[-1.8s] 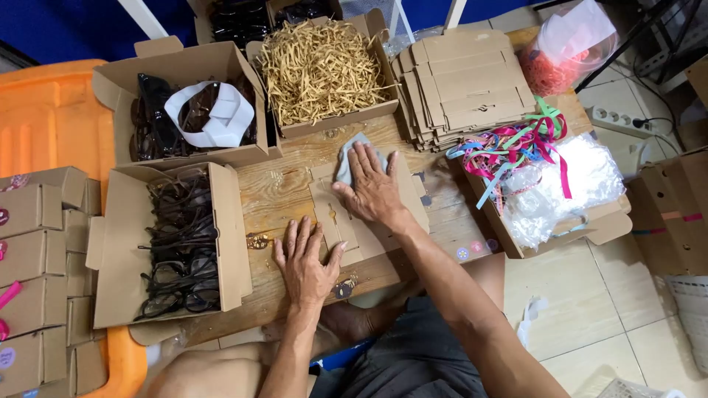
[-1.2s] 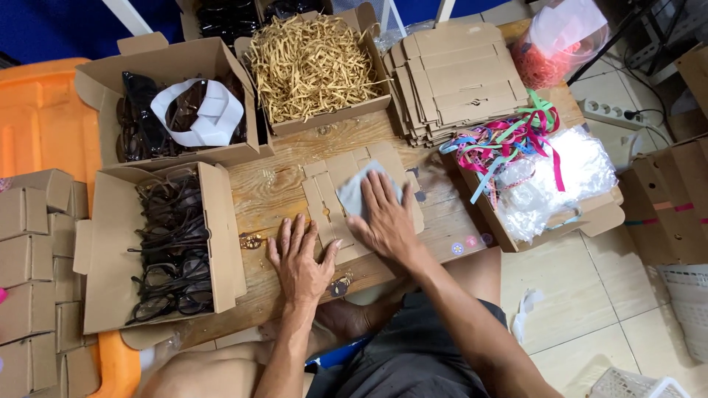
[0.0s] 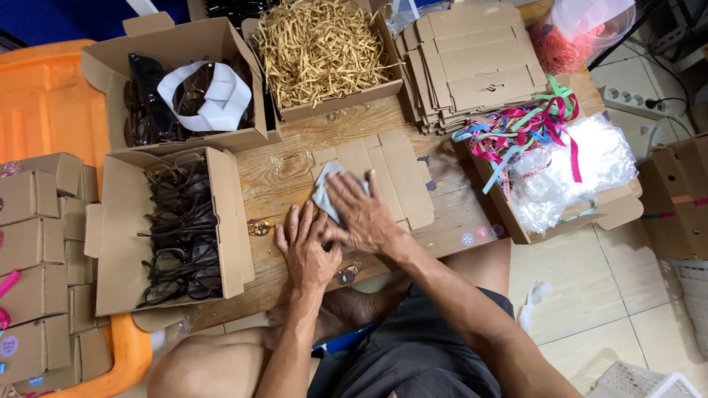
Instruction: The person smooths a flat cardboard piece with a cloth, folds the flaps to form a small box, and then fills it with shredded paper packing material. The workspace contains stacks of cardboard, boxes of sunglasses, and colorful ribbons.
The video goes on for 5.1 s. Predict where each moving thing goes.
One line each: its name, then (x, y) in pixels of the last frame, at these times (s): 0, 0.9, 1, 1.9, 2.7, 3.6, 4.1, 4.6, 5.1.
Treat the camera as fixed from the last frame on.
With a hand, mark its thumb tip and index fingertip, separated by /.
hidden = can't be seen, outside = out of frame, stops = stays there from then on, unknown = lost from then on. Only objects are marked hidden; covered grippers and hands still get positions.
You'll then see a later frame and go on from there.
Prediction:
flat brown cardboard box blank: (371, 188) (376, 196) (376, 194) (379, 194) (379, 191) (351, 181) stops
light blue-grey cloth: (338, 191) (386, 192) (383, 198) (384, 219) (401, 198) (377, 181) (399, 189) (399, 182) (399, 180)
left hand: (340, 232)/(325, 212) (348, 230)/(327, 212) (348, 230)/(341, 212) (359, 233)/(344, 213) (359, 231)/(344, 213) (337, 217)/(323, 204) (335, 218)/(312, 198) (335, 207)/(312, 199) (332, 206)/(309, 197)
right hand: (321, 240)/(323, 185) (367, 225)/(387, 181) (364, 232)/(383, 188) (359, 255)/(382, 207) (367, 222)/(400, 187) (352, 213)/(372, 169) (370, 216)/(397, 176) (371, 206)/(396, 170) (378, 201)/(395, 170)

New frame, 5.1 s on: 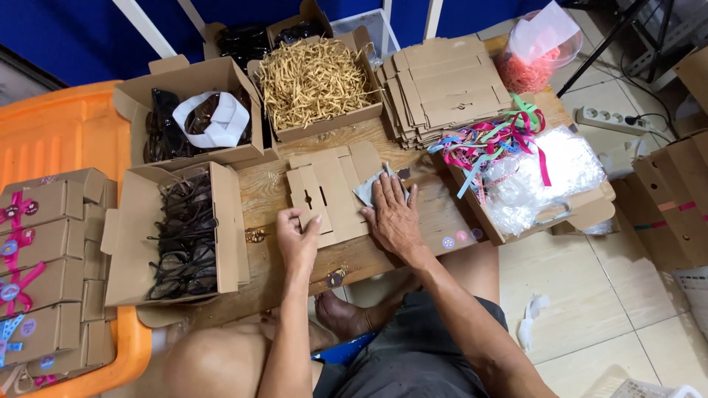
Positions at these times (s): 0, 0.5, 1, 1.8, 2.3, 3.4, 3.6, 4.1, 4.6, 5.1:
flat brown cardboard box blank: (338, 195) (338, 215) (348, 217) (331, 208) (328, 212) (329, 212) (329, 211) (341, 201) stops
light blue-grey cloth: (379, 191) (342, 187) (383, 201) (304, 194) (324, 168) (352, 181) (352, 183) (339, 172) (326, 169) (335, 165)
left hand: (319, 217)/(299, 210) (353, 253)/(348, 249) (323, 232)/(304, 217) (339, 247)/(317, 231) (336, 247)/(314, 230) (319, 233)/(301, 226) (311, 225)/(295, 222) (326, 234)/(312, 229) (328, 236)/(311, 214) (327, 236)/(309, 214)
right hand: (361, 210)/(377, 183) (324, 222)/(333, 180) (348, 212)/(382, 188) (293, 222)/(291, 185) (300, 191)/(317, 158) (324, 200)/(350, 171) (327, 208)/(348, 176) (318, 203)/(330, 168) (303, 193)/(319, 162) (309, 190)/(328, 159)

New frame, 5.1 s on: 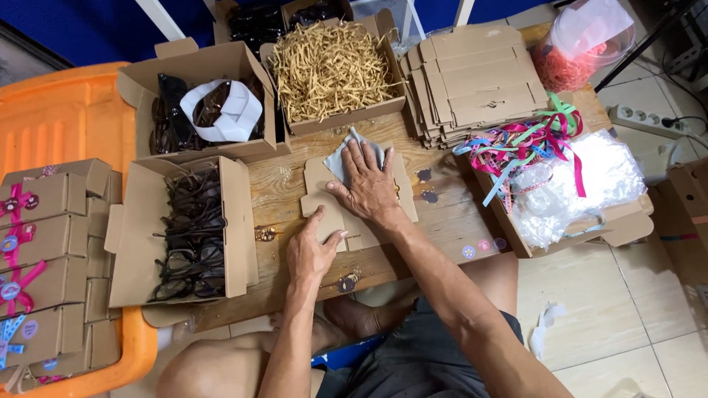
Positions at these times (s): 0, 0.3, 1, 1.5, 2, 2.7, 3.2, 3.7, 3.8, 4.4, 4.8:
light blue-grey cloth: (353, 158) (355, 196) (364, 153) (381, 197) (394, 181) (350, 155) (376, 165) (391, 151) (396, 160) (383, 163) (346, 155)
right hand: (325, 185)/(346, 150) (329, 232)/(348, 191) (335, 176)/(361, 144) (352, 225)/(380, 190) (364, 206)/(392, 171) (319, 186)/(344, 148) (344, 193)/(373, 159) (356, 170)/(390, 140) (361, 182)/(395, 152) (344, 185)/(379, 151) (316, 181)/(332, 143)

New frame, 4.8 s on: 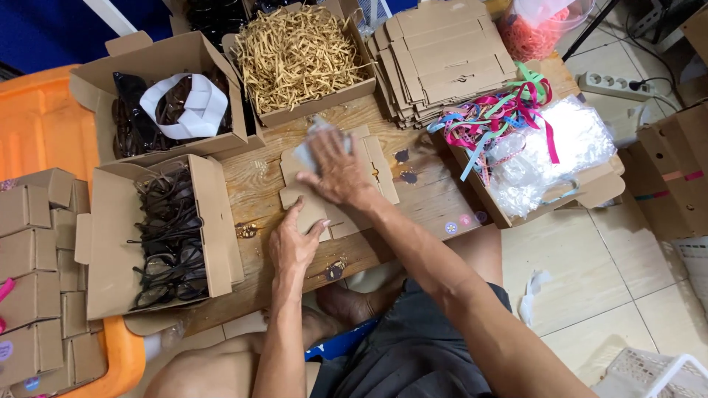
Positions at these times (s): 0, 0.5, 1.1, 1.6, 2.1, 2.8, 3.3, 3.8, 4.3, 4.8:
flat brown cardboard box blank: (338, 185) (336, 182) (323, 157) (341, 192) (342, 199) stops
light blue-grey cloth: (321, 146) (358, 149) (415, 178) (421, 172) (360, 161) (332, 150) (315, 179) (303, 187) (314, 182) (321, 145)
left hand: (322, 224)/(302, 201) (321, 222)/(300, 198) (283, 194)/(267, 190) (312, 243)/(321, 235) (336, 249)/(323, 242) (332, 244)/(320, 239) (325, 238)/(307, 228) (326, 237)/(308, 226) (326, 235)/(306, 223) (330, 237)/(306, 219)
right hand: (293, 175)/(306, 135) (331, 178)/(349, 142) (385, 195)/(412, 167) (415, 181)/(417, 163) (325, 196)/(352, 154) (297, 182)/(326, 142) (302, 229)/(301, 178) (287, 233)/(285, 189) (294, 227)/(303, 183) (290, 179)/(309, 141)

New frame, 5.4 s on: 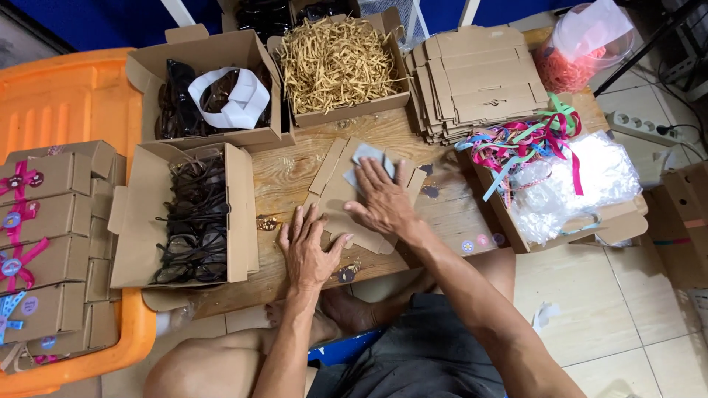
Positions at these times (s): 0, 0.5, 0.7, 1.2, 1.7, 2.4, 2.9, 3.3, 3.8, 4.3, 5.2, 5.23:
flat brown cardboard box blank: (363, 197) (368, 197) (368, 198) (361, 193) (349, 183) (357, 195) (355, 194) stops
light blue-grey cloth: (370, 170) (351, 157) (344, 164) (357, 153) (311, 174) (378, 159) (350, 152) (332, 171) (379, 151) (388, 161) (374, 168) (367, 168)
left hand: (351, 235)/(328, 217) (361, 242)/(334, 224) (364, 249)/(346, 224) (367, 252)/(350, 227) (358, 243)/(350, 230) (354, 237)/(343, 222) (354, 236)/(341, 221) (349, 237)/(335, 225) stops
right hand: (342, 206)/(357, 168) (315, 192)/(343, 153) (320, 205)/(330, 162) (322, 188)/(344, 151) (293, 212)/(295, 177) (342, 191)/(371, 157) (321, 189)/(339, 154) (307, 212)/(321, 175) (347, 183)/(369, 150) (357, 197)/(381, 163) (339, 206)/(361, 171) (334, 208)/(354, 173)

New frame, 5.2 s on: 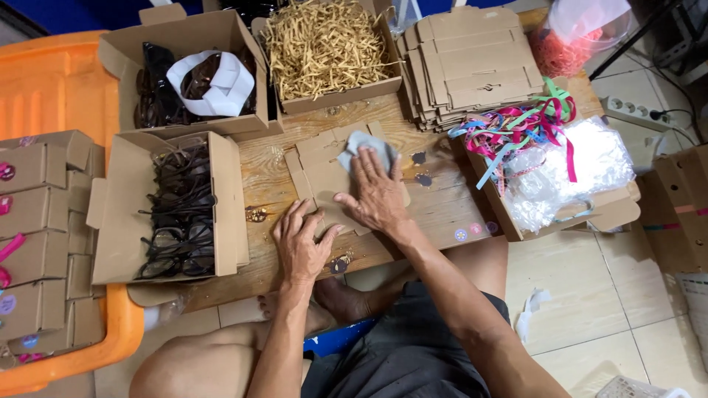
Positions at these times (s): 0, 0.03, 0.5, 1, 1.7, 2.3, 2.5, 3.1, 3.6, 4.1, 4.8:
flat brown cardboard box blank: (346, 179) (347, 178) (347, 175) (342, 176) (345, 173) (344, 177) (332, 165) (338, 169) (349, 178) (355, 185) (355, 185)
light blue-grey cloth: (366, 156) (359, 156) (320, 184) (392, 169) (346, 182) (394, 181) (378, 150) (387, 162) (380, 147) (364, 147) (388, 153)
left hand: (344, 227)/(324, 212) (344, 228)/(324, 212) (331, 234)/(318, 212) (342, 230)/(319, 212) (339, 230)/(319, 212) (344, 231)/(320, 212) (344, 230)/(322, 212) (348, 231)/(327, 216) (338, 219)/(320, 193) (358, 229)/(330, 207) (359, 229)/(330, 212)
right hand: (331, 195)/(353, 159) (325, 198)/(346, 161) (303, 237)/(310, 192) (359, 198)/(381, 172) (317, 221)/(328, 177) (360, 216)/(383, 174) (344, 181)/(364, 142) (340, 186)/(378, 156) (350, 189)/(360, 142) (321, 178)/(345, 137) (340, 175)/(369, 142)

